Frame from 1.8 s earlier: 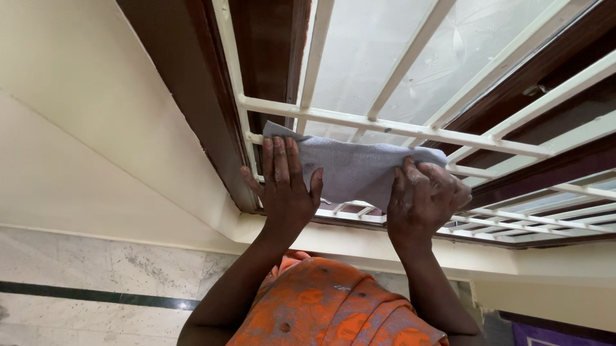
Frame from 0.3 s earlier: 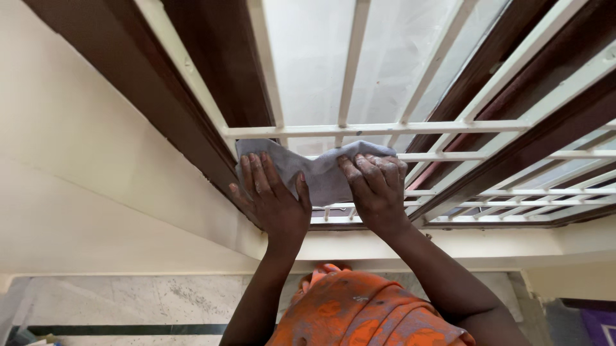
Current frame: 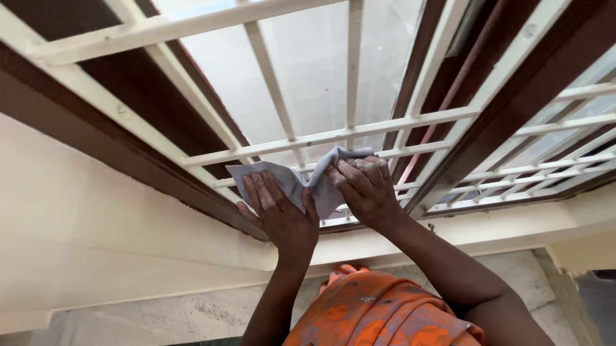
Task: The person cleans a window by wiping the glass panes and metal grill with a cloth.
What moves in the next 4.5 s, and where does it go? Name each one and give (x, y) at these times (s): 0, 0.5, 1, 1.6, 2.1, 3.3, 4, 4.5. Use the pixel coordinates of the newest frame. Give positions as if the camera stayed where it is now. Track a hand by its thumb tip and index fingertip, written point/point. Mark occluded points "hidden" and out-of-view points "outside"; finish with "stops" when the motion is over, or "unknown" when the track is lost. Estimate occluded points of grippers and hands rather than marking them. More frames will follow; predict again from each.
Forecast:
gray cloth: (310, 187) (375, 169) (328, 181) (274, 187) (367, 179) (258, 184) (332, 178) (416, 159)
left hand: (305, 186)/(267, 173) (375, 184)/(344, 164) (325, 189)/(296, 173) (278, 191)/(242, 177) (376, 192)/(349, 170) (270, 200)/(251, 184) (344, 196)/(331, 180) (415, 183)/(404, 159)
right hand: (339, 181)/(331, 169) (404, 174)/(403, 166) (347, 184)/(343, 174) (292, 191)/(283, 178) (376, 181)/(375, 172) (268, 199)/(259, 188) (338, 187)/(337, 177) (424, 173)/(427, 162)

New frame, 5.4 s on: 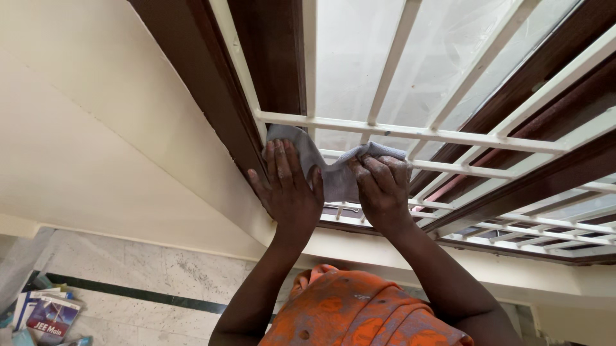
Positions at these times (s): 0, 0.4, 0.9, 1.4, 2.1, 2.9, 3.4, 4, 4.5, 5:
gray cloth: (334, 178) (350, 172) (436, 181) (393, 171) (318, 158) (446, 174) (390, 170) (329, 173) (331, 181) (345, 173)
left hand: (314, 165)/(286, 143) (324, 167)/(289, 149) (424, 190)/(400, 165) (374, 182)/(352, 163) (318, 167)/(282, 148) (442, 191)/(430, 162) (389, 192)/(374, 173) (321, 193)/(301, 166) (304, 189)/(301, 182) (287, 154)/(284, 143)
right hand: (359, 174)/(351, 161) (383, 175)/(378, 167) (474, 182)/(475, 177) (417, 179)/(416, 165) (341, 173)/(334, 157) (457, 189)/(463, 179) (400, 181)/(402, 171) (342, 165)/(343, 164) (351, 170)/(350, 165) (371, 170)/(364, 163)

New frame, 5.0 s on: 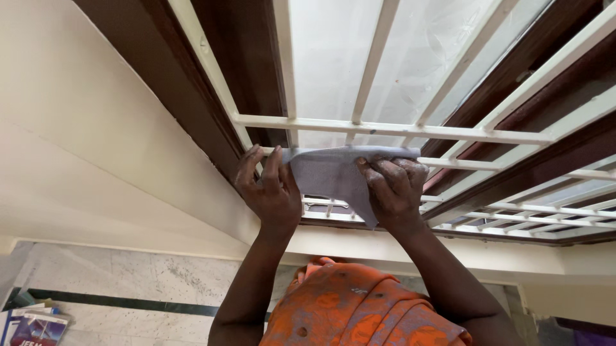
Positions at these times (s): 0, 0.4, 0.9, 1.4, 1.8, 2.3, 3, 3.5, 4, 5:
gray cloth: (342, 175) (340, 173) (339, 175) (334, 172) (341, 168) (341, 170) (396, 178) (375, 182) (340, 174) (368, 170)
left hand: (282, 156)/(279, 145) (280, 149)/(286, 139) (282, 144)/(281, 142) (297, 174)/(280, 148) (310, 165)/(290, 139) (313, 168)/(293, 147) (368, 176)/(346, 156) (345, 172)/(319, 158) (319, 168)/(285, 152) (344, 170)/(313, 148)
right hand: (368, 171)/(361, 165) (380, 174)/(374, 167) (377, 176)/(371, 167) (361, 172)/(359, 167) (364, 171)/(372, 159) (369, 173)/(367, 163) (434, 181)/(432, 167) (403, 179)/(413, 173) (364, 169)/(365, 164) (400, 175)/(400, 161)

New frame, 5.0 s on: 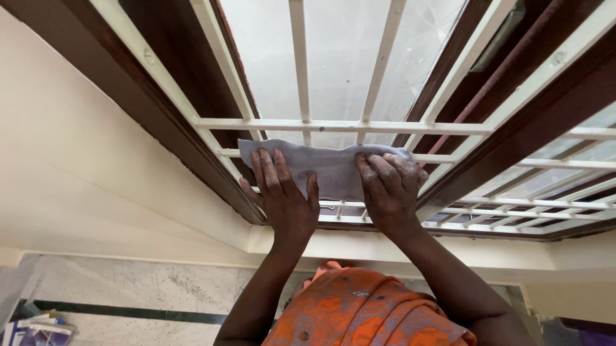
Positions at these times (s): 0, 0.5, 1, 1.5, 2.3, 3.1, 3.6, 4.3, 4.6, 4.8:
gray cloth: (332, 170) (298, 178) (301, 169) (376, 173) (296, 175) (346, 176) (372, 173) (305, 180) (305, 177) (312, 172)
left hand: (312, 172)/(277, 153) (279, 169)/(248, 150) (283, 165)/(248, 149) (349, 176)/(321, 155) (272, 169)/(243, 146) (328, 170)/(297, 150) (347, 176)/(323, 151) (283, 174)/(256, 153) (285, 174)/(257, 153) (290, 172)/(259, 151)
right hand: (363, 173)/(360, 159) (323, 174)/(315, 162) (336, 172)/(328, 159) (408, 170)/(406, 163) (321, 165)/(314, 157) (371, 169)/(364, 156) (405, 163)/(404, 156) (330, 168)/(327, 161) (329, 167)/(325, 159) (340, 166)/(337, 159)

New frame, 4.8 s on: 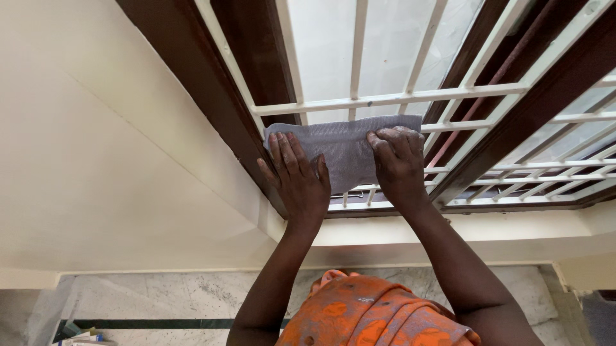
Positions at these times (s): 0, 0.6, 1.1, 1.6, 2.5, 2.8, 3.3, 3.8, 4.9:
gray cloth: (345, 152) (433, 152) (394, 159) (322, 151) (428, 147) (418, 158) (352, 162) (313, 159) (401, 163)
left hand: (322, 155)/(292, 135) (415, 153)/(394, 127) (372, 157)/(356, 135) (317, 157)/(303, 136) (399, 156)/(379, 134) (401, 161)/(385, 137) (334, 157)/(314, 138) (299, 159)/(270, 140) (384, 160)/(368, 138)
right hand: (372, 143)/(370, 136) (454, 137)/(459, 133) (413, 148)/(413, 141) (332, 154)/(324, 144) (467, 139)/(466, 128) (446, 144)/(444, 132) (373, 145)/(368, 134) (333, 153)/(328, 143) (419, 146)/(418, 140)

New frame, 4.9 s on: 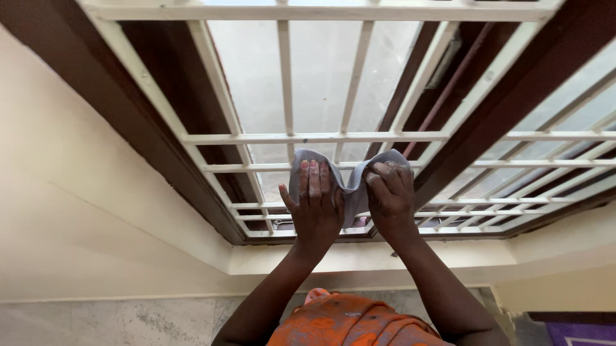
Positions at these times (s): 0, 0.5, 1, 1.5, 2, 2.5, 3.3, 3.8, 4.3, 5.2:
gray cloth: (351, 192) (258, 187) (313, 182) (386, 175) (312, 183) (253, 182) (393, 177) (312, 175) (250, 176) (379, 183)
left hand: (337, 189)/(322, 167) (250, 187)/(223, 166) (309, 188)/(283, 164) (388, 187)/(378, 163) (303, 183)/(285, 160) (253, 185)/(226, 163) (391, 187)/(384, 161) (317, 187)/(304, 165) (259, 185)/(234, 165) (367, 183)/(347, 158)
right hand: (368, 178)/(366, 172) (270, 186)/(262, 176) (327, 181)/(320, 170) (397, 180)/(398, 168) (327, 177)/(322, 170) (267, 181)/(257, 171) (403, 175)/(404, 171) (322, 179)/(318, 168) (262, 181)/(256, 170) (395, 182)/(393, 175)

